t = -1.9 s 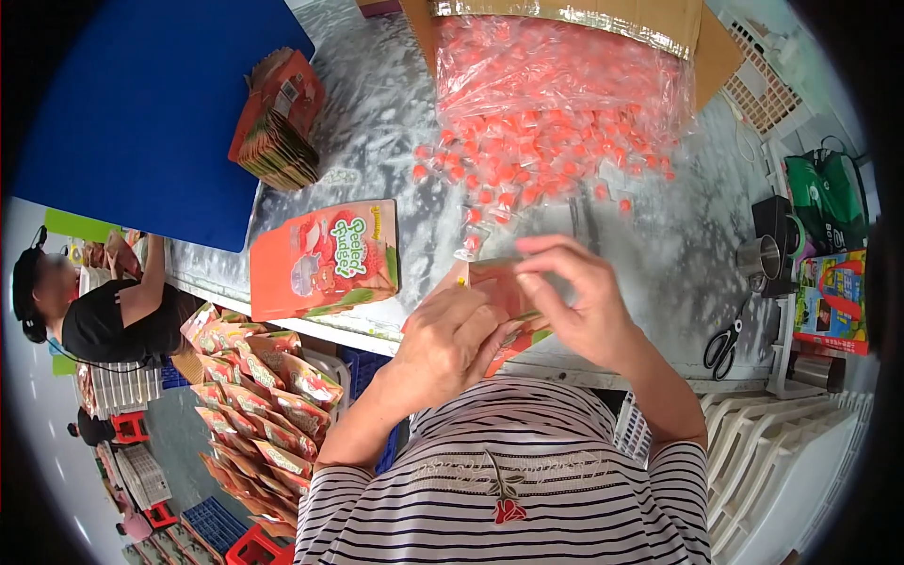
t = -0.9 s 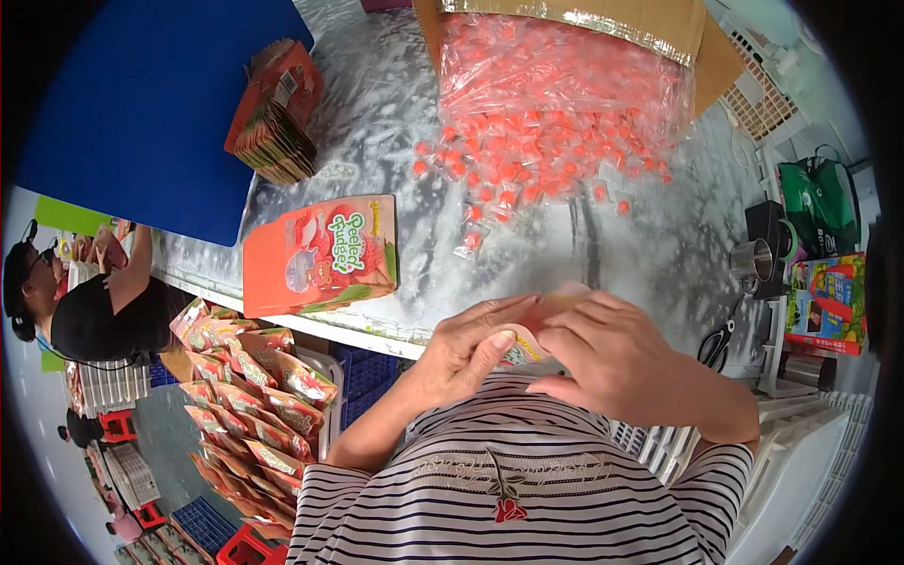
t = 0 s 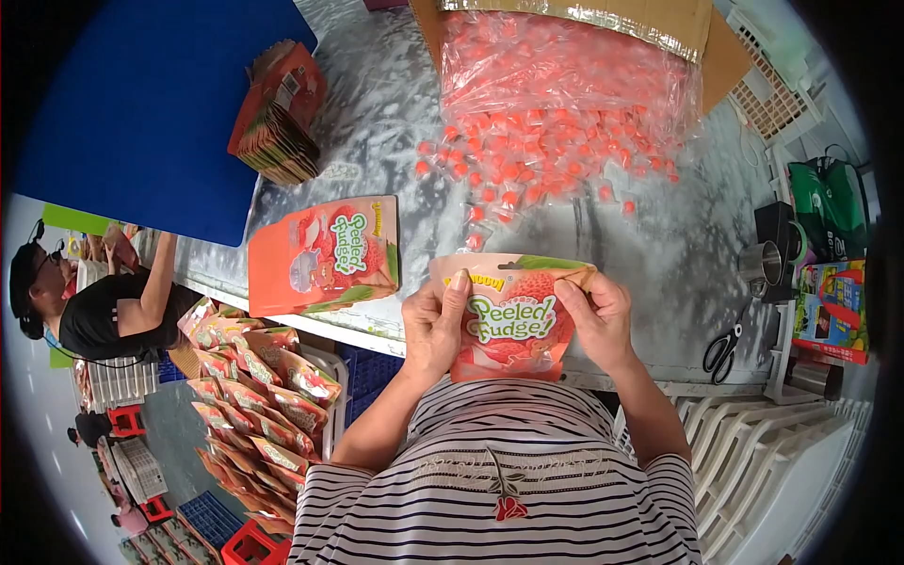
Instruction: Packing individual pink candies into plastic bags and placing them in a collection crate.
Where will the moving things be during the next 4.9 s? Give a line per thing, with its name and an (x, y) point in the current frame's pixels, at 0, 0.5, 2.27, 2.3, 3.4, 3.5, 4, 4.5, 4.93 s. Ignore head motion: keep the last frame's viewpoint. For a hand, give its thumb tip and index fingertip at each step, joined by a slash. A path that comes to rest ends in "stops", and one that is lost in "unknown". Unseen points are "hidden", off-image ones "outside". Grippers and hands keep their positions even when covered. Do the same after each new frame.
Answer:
filled pink Peeled Fudge pouch: (511, 316) (514, 326) (353, 337) (351, 336) (235, 428) (235, 428) hidden hidden hidden
left hand: (460, 276)/(480, 292) (494, 299)/(496, 297) (359, 375)/(324, 343) (362, 379)/(327, 346) (236, 457)/(239, 460) (237, 452)/(236, 456) (248, 429)/(244, 421) (274, 346)/(253, 329) (376, 252)/(341, 233)
right hand: (558, 286)/(549, 279) (536, 304)/(529, 302) (329, 333)/(326, 320) (330, 333)/(327, 320) (274, 399)/(279, 389) (312, 366)/(319, 363) (450, 314)/(448, 319) (458, 312)/(454, 318) (467, 317)/(451, 319)

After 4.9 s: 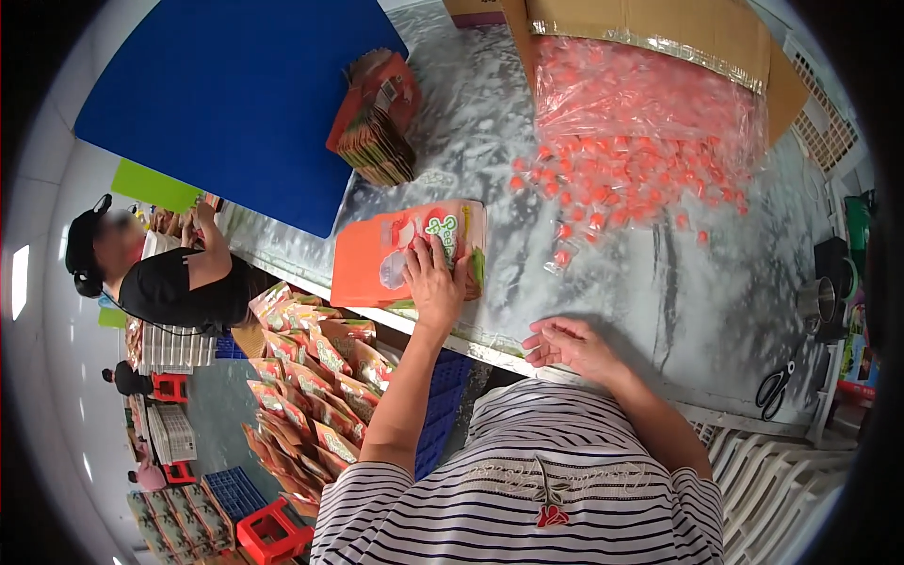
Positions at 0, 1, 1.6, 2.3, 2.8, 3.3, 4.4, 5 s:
pink Peeled Fudge pouch: (408, 254) (528, 324) (530, 389) (535, 394) (520, 369) stops
left hand: (464, 259)/(432, 237) (560, 346)/(581, 302) (541, 353)/(555, 332) (537, 362)/(554, 344) (542, 370)/(561, 348) (538, 378)/(559, 363) (542, 357)/(547, 345) (539, 355)/(542, 344)
right hand: (546, 329)/(530, 330) (567, 336)/(567, 339) (550, 360)/(564, 359) (572, 368)/(569, 368) (570, 364)/(575, 362) (573, 364)/(574, 361) (682, 255)/(680, 245) (660, 303)/(659, 270)

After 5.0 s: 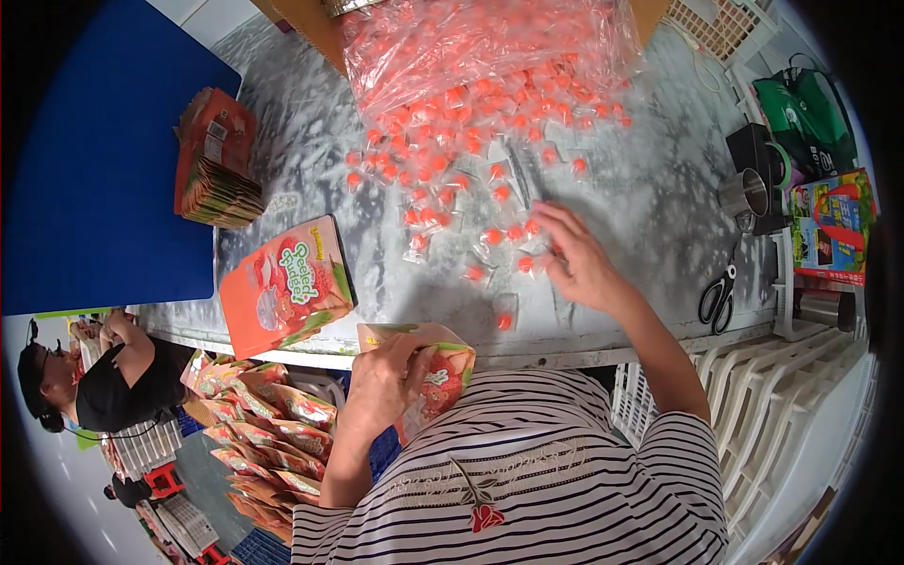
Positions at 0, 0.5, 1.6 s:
right hand: (551, 251)/(537, 217) (535, 267)/(528, 232) (522, 244)/(535, 194)

